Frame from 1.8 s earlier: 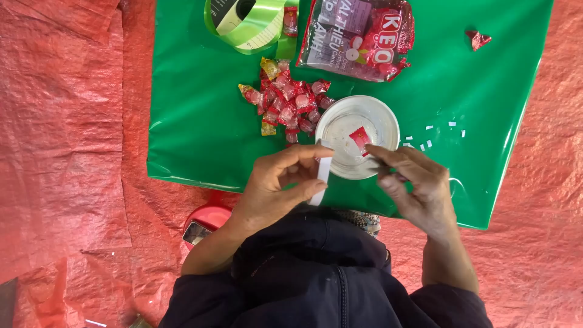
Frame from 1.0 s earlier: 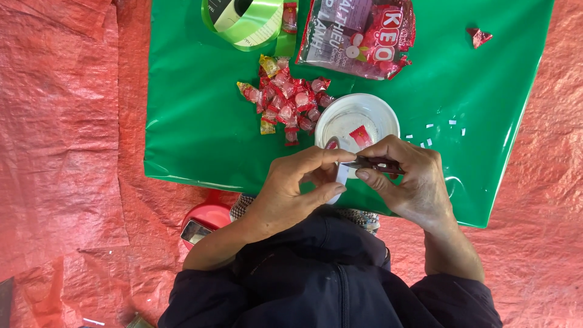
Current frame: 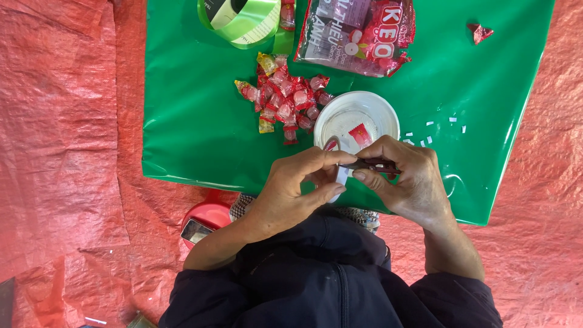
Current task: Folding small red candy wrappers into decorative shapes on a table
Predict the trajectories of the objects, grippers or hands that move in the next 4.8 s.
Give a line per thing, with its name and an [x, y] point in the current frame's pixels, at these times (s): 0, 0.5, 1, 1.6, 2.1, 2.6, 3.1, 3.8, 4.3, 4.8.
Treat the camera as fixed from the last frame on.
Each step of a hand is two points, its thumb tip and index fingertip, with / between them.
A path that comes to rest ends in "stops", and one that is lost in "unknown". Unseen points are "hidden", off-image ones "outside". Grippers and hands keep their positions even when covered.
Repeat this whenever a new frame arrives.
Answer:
white tape roll: [335, 169] [336, 168] [327, 158] [221, 125] stops
pink thread snips: [372, 166] [373, 167] [380, 161] [440, 126] [447, 133] stops
red wrapped candy: [361, 136] [361, 136] [361, 136] [361, 136] [361, 136] [361, 136] [361, 136] [361, 136] [363, 140] [371, 157]
left hand: [346, 186]/[353, 153] [346, 185]/[356, 154] [334, 182]/[341, 151] [249, 130]/[237, 101] [301, 164]/[330, 147] [344, 186]/[375, 172] [356, 199]/[380, 169] [356, 166]/[356, 128] [376, 140]/[365, 128] [377, 163]/[383, 139]
right hand: [350, 171]/[358, 159] [348, 174]/[357, 161] [359, 168]/[367, 153] [425, 125]/[447, 111] [435, 139]/[437, 138] [375, 183]/[385, 179] [377, 169]/[386, 175] [395, 182]/[392, 184] [420, 178]/[420, 181] [398, 176]/[397, 178]

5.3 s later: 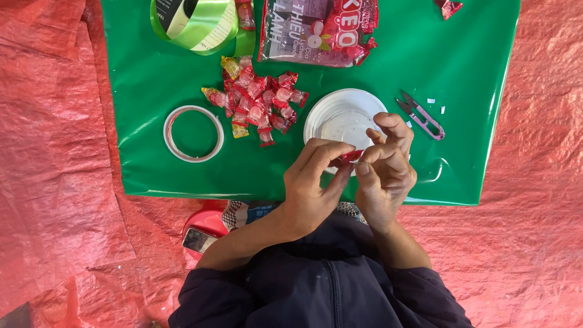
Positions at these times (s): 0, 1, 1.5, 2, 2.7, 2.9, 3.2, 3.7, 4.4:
red wrapped candy: [350, 157] [351, 162] [343, 162] [342, 165] stops
left hand: [353, 159]/[352, 146] [354, 163]/[355, 154] [341, 159]/[344, 155] [348, 167]/[345, 156] [334, 157]/[347, 161] [357, 172]/[348, 153] [334, 159]/[345, 160] [340, 166]/[342, 159] [334, 163]/[340, 162]
right hand: [357, 162]/[362, 166] [357, 162]/[362, 166] [368, 172]/[382, 167] [341, 173]/[348, 164] [341, 171]/[343, 169] [346, 172]/[348, 169] [344, 171]/[344, 171] [347, 171]/[345, 170] [349, 169]/[361, 169]

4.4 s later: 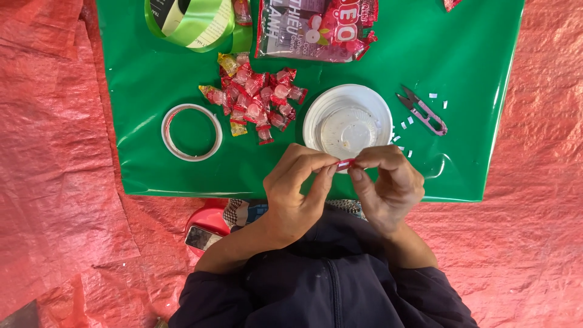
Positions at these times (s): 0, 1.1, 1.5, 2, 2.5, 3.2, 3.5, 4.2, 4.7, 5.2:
red wrapped candy: [344, 165] [342, 161] [343, 164] [341, 167] [341, 162] [346, 168] [343, 172] [349, 177] stops
left hand: [333, 160]/[339, 159] [339, 164]/[341, 166] [337, 164]/[339, 166] [333, 164]/[337, 171] [337, 166]/[341, 169] [336, 166]/[340, 168] [331, 163]/[335, 166] [338, 169]/[340, 172] [338, 172]/[339, 172] [346, 173]/[348, 171]
right hand: [349, 166]/[361, 166] [340, 166]/[352, 160] [338, 169]/[351, 162] [345, 163]/[352, 161] [341, 166]/[349, 167] [354, 162]/[356, 168] [382, 153]/[385, 157] [399, 166]/[399, 168] [345, 181]/[346, 177] [341, 184]/[350, 175]

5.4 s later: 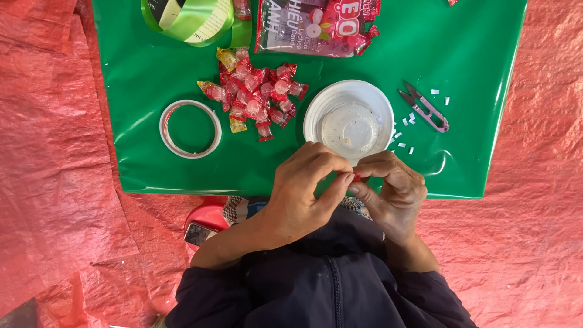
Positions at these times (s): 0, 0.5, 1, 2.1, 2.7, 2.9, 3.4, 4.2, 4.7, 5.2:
red wrapped candy: [355, 178] [351, 180] [354, 176] [356, 180] [355, 185] [355, 186] [350, 189] [357, 183] [351, 175] [356, 178]
left hand: [352, 169]/[354, 173] [346, 167]/[349, 174] [347, 171]/[350, 172] [351, 173]/[352, 172] [350, 177]/[353, 179] [351, 179]/[355, 179] [348, 175]/[354, 176] [353, 168]/[353, 173] [363, 175]/[361, 174] [354, 165]/[367, 165]
right hand: [343, 184]/[355, 175] [350, 181]/[355, 179] [349, 181]/[354, 178] [359, 177]/[367, 175] [367, 177]/[361, 188] [368, 177]/[362, 190] [367, 186]/[361, 190] [351, 191]/[357, 183] [347, 187]/[354, 182] [352, 185]/[359, 183]

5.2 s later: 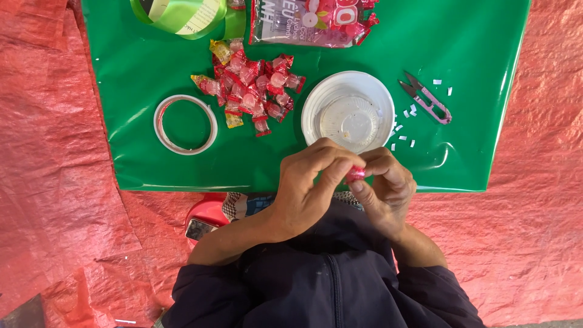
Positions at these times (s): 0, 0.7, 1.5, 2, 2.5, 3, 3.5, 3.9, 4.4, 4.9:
red wrapped candy: [355, 173] [354, 173] [356, 176] [354, 178] [351, 183] [350, 188] [346, 179] [344, 176] stops
left hand: [352, 159]/[366, 160] [349, 169]/[350, 163] [352, 169]/[352, 166] [347, 169]/[353, 174] [350, 179]/[350, 172] [348, 181]/[347, 176] [345, 171]/[343, 173] [337, 164]/[336, 170] [347, 165]/[340, 159] [342, 159]/[339, 167]
right hand: [351, 180]/[358, 178] [361, 169]/[363, 166] [360, 172]/[363, 171] [357, 170]/[359, 170] [355, 172]/[356, 172] [354, 177]/[358, 179] [368, 165]/[365, 159] [340, 189]/[348, 175] [339, 180]/[344, 173] [336, 179]/[344, 174]

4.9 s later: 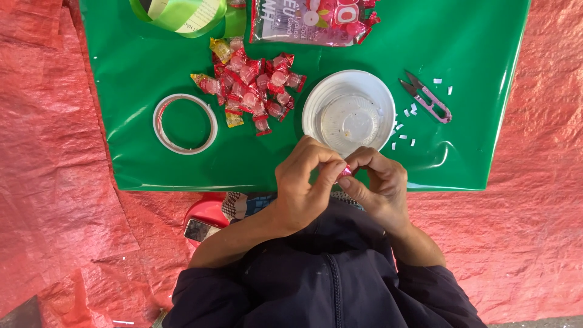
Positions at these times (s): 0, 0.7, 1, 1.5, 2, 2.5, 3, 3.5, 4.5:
red wrapped candy: [344, 171] [339, 168] [339, 162] [341, 157] [246, 97] [243, 96] hidden hidden hidden
left hand: [344, 159]/[341, 167] [342, 153]/[337, 160] [335, 143]/[338, 157] [344, 155]/[342, 152] [250, 98]/[241, 96] [254, 86]/[249, 84] [341, 64]/[355, 55] [350, 40]/[363, 3] [344, 41]/[352, 38]
right hand: [337, 179]/[345, 174] [337, 175]/[344, 169] [338, 170]/[345, 162] [342, 166]/[348, 162] [373, 153]/[373, 156] [379, 153]/[378, 155] [386, 156]/[388, 159] [389, 157]/[389, 157] [385, 156]/[384, 158]

